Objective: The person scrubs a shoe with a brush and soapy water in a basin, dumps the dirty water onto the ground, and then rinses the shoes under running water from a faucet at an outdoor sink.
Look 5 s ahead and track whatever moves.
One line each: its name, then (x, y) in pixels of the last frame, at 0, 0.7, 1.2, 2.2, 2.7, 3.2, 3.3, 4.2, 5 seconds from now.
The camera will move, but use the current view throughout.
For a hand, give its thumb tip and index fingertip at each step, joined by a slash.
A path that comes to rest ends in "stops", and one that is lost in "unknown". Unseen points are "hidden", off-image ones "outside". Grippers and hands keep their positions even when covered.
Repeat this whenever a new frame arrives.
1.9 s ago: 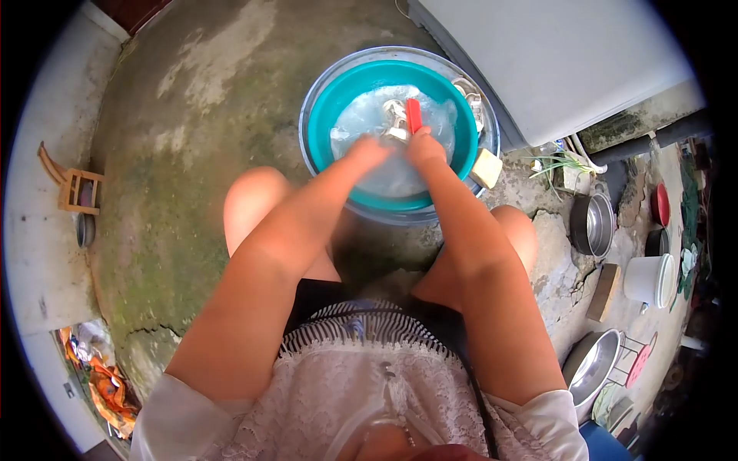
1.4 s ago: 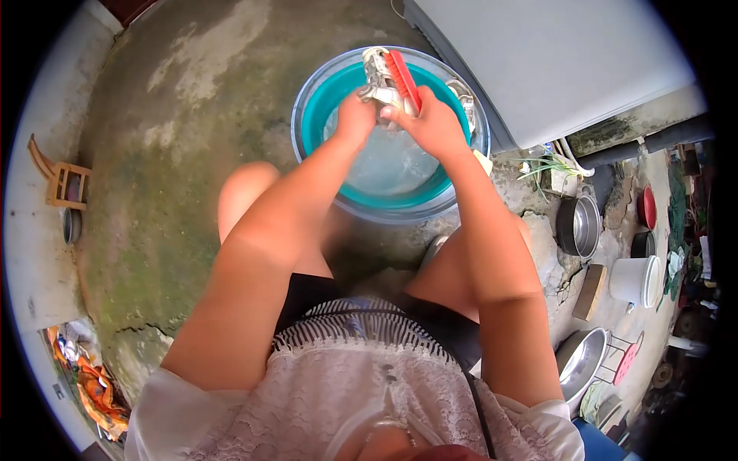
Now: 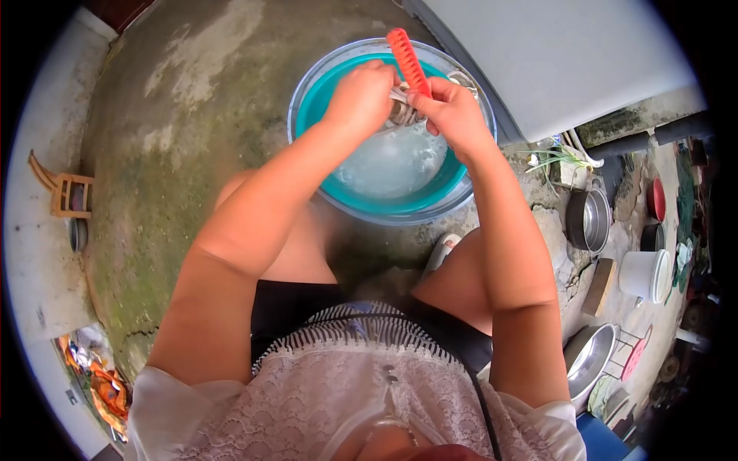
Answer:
red scrub brush: (409, 67) (470, 68) (455, 56) (471, 64) (467, 58) (454, 63) (446, 66) (403, 70) (529, 69)
small white sneaker: (402, 107) (409, 91) (412, 95) (421, 83) (415, 82) (402, 78) (402, 82) (382, 98) (485, 57)
left hand: (386, 99)/(392, 83) (393, 77)/(390, 57) (399, 103)/(399, 81) (388, 77)/(376, 65) (404, 65)/(416, 67) (403, 70)/(413, 65) (412, 73)/(419, 68) (388, 76)/(392, 89) (395, 66)/(398, 66)
right hand: (410, 98)/(412, 101) (449, 75)/(443, 77) (431, 85)/(443, 68) (459, 57)/(447, 71) (447, 60)/(443, 69) (430, 70)/(429, 67) (420, 80)/(421, 76) (392, 100)/(410, 100) (515, 69)/(504, 78)

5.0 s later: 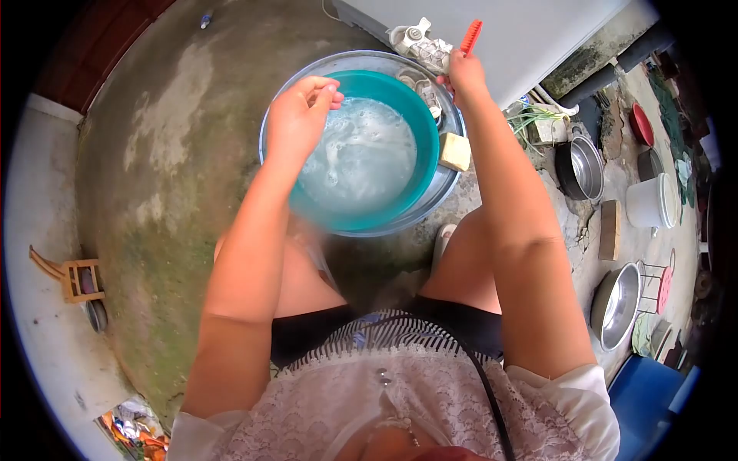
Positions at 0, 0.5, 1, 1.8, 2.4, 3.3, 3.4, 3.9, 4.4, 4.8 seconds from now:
red scrub brush: (468, 44) (422, 69) (447, 43) (405, 64) (469, 139) (466, 159) (452, 156) (370, 109) (326, 97) (334, 88)
small white sneaker: (422, 47) (408, 80) hidden hidden hidden hidden hidden hidden hidden hidden
small white sneaker: (423, 92) (434, 84) (444, 76) (367, 160) (354, 144) (359, 141) (355, 140) (361, 158) (330, 140) (330, 134)
left hand: (333, 89)/(337, 88) (350, 100)/(351, 98) (350, 105)/(348, 103) (377, 119)/(385, 98) (345, 91)/(361, 95) (346, 96)/(358, 97) (343, 94)/(356, 96) (363, 98)/(375, 100) (318, 93)/(330, 81) (308, 78)/(317, 67)
right hand: (454, 49)/(447, 61) (424, 90)/(423, 84) (452, 61)/(452, 59) (385, 91)/(381, 77) (472, 153)/(470, 131) (463, 170)/(465, 157) (456, 169)/(454, 159) (384, 135)/(378, 105) (342, 125)/(334, 94) (354, 118)/(344, 84)

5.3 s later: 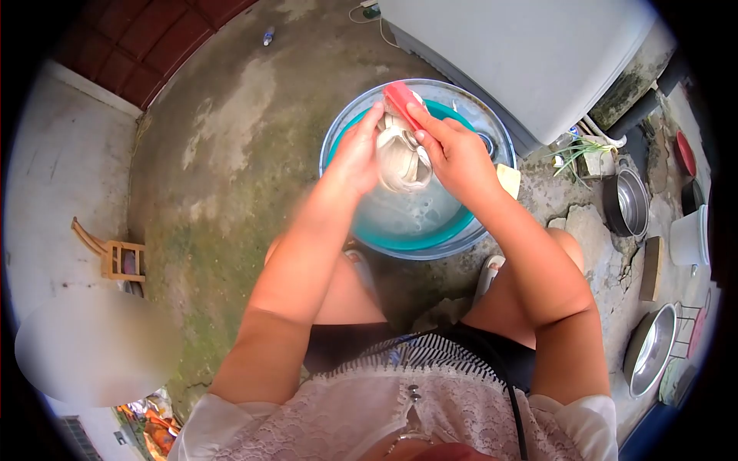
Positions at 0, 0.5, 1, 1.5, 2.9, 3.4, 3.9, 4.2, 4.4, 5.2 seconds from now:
red scrub brush: (406, 105) (402, 102) (390, 114) (389, 116) (389, 128) (391, 114) (411, 106) (387, 121) (403, 109) (382, 133)
small white sneaker: (402, 148) (406, 147) (390, 143) (387, 144) (378, 136) (384, 131) (377, 126) (376, 126) (393, 139) (380, 137)
left hand: (383, 104)/(403, 106) (384, 103)/(418, 107) (368, 107)/(394, 112) (365, 108)/(387, 113) (348, 97)/(388, 112) (359, 97)/(392, 107) (351, 99)/(384, 102) (352, 98)/(386, 103) (368, 102)/(399, 113) (361, 104)/(391, 112)
right hand: (420, 140)/(412, 111) (416, 130)/(408, 102) (408, 141)/(398, 119) (403, 146)/(393, 125) (406, 163)/(391, 135) (405, 153)/(394, 122) (424, 133)/(413, 108) (409, 154)/(398, 127) (418, 139)/(410, 116) (402, 166)/(389, 144)

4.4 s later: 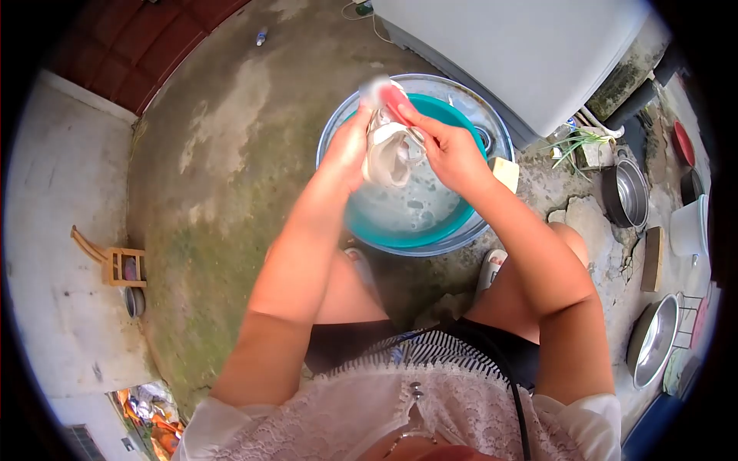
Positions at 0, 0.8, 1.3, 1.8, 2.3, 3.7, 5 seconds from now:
red scrub brush: (398, 106) (377, 130) (399, 110) (389, 124) (422, 145) (408, 120) (405, 122)
small white sneaker: (389, 136) (375, 134) (383, 137) (383, 142) (390, 138) (392, 130) (404, 139)
left hand: (362, 100)/(394, 110) (355, 101)/(386, 108) (358, 103)/(387, 109) (368, 98)/(398, 115) (393, 109)/(401, 113) (380, 96)/(400, 104) (381, 104)/(411, 115)
right hand: (414, 135)/(405, 112) (398, 163)/(384, 142) (416, 138)/(401, 117) (409, 153)/(393, 132) (417, 378)/(400, 381) (417, 142)/(410, 104) (412, 151)/(418, 133)

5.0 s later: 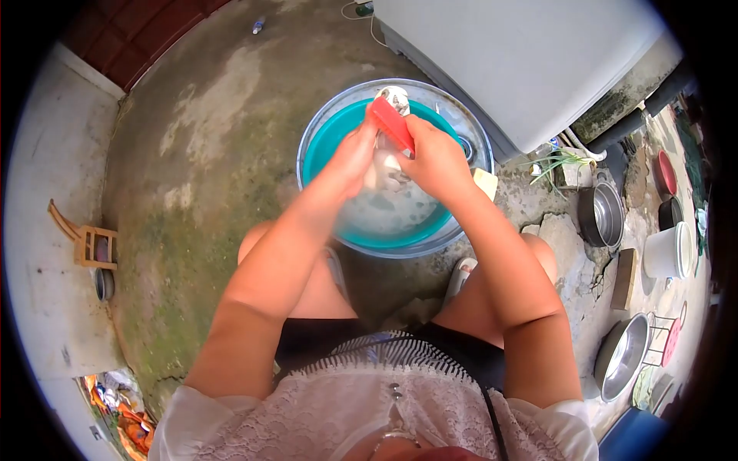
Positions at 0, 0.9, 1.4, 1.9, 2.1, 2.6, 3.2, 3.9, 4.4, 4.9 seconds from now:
red scrub brush: (392, 124) (415, 120) (415, 122) (372, 125) (369, 123) (397, 148) (399, 185) (351, 159) (390, 121) (448, 110)
small white sneaker: (389, 141) (393, 165) (378, 131) (376, 146) (373, 146) (366, 168) (363, 168) (366, 147) (381, 148) (401, 128)
left hand: (371, 105)/(398, 119) (405, 149)/(409, 151) (374, 116)/(376, 112) (378, 118)/(386, 114) (375, 118)/(383, 113) (387, 198)/(393, 180) (381, 179)/(377, 170) (358, 134)/(376, 138) (376, 128)/(387, 140) (396, 132)/(395, 128)
right hand: (395, 153)/(403, 136) (411, 137)/(409, 116) (410, 150)/(423, 103) (388, 154)/(379, 130) (389, 143)/(382, 122) (403, 167)/(403, 144) (384, 190)/(389, 181) (384, 182)/(379, 170) (403, 150)/(399, 138) (422, 119)/(419, 124)

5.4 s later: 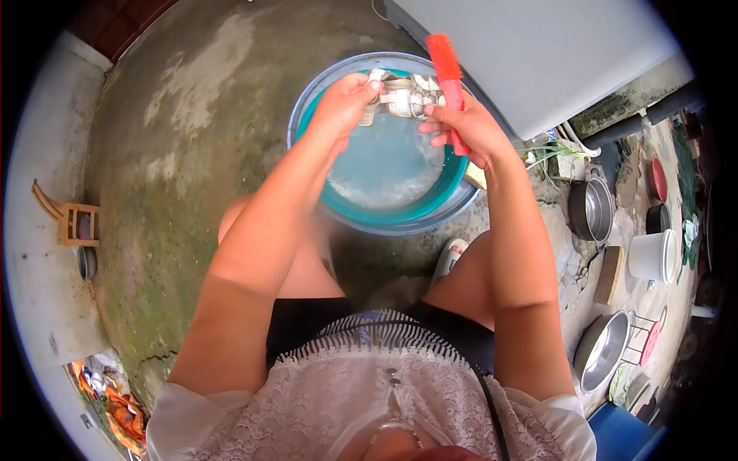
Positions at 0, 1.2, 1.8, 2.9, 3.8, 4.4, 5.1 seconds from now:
red scrub brush: (450, 90) (489, 76) (483, 73) (465, 85) (471, 80) (467, 81) (440, 77)
small white sneaker: (401, 96) (436, 112) (433, 111) (426, 123) (399, 151) (408, 106) (404, 105)
left hand: (381, 82)/(384, 89) (370, 75)/(377, 44) (380, 78)/(390, 43) (410, 114)/(423, 97) (411, 133)/(414, 125) (380, 81)/(380, 92) (400, 92)/(409, 96)
right hand: (427, 100)/(425, 94) (464, 87)/(468, 87) (458, 87)/(462, 86) (441, 87)/(435, 95) (450, 85)/(444, 89) (437, 87)/(437, 88) (415, 100)/(416, 93)

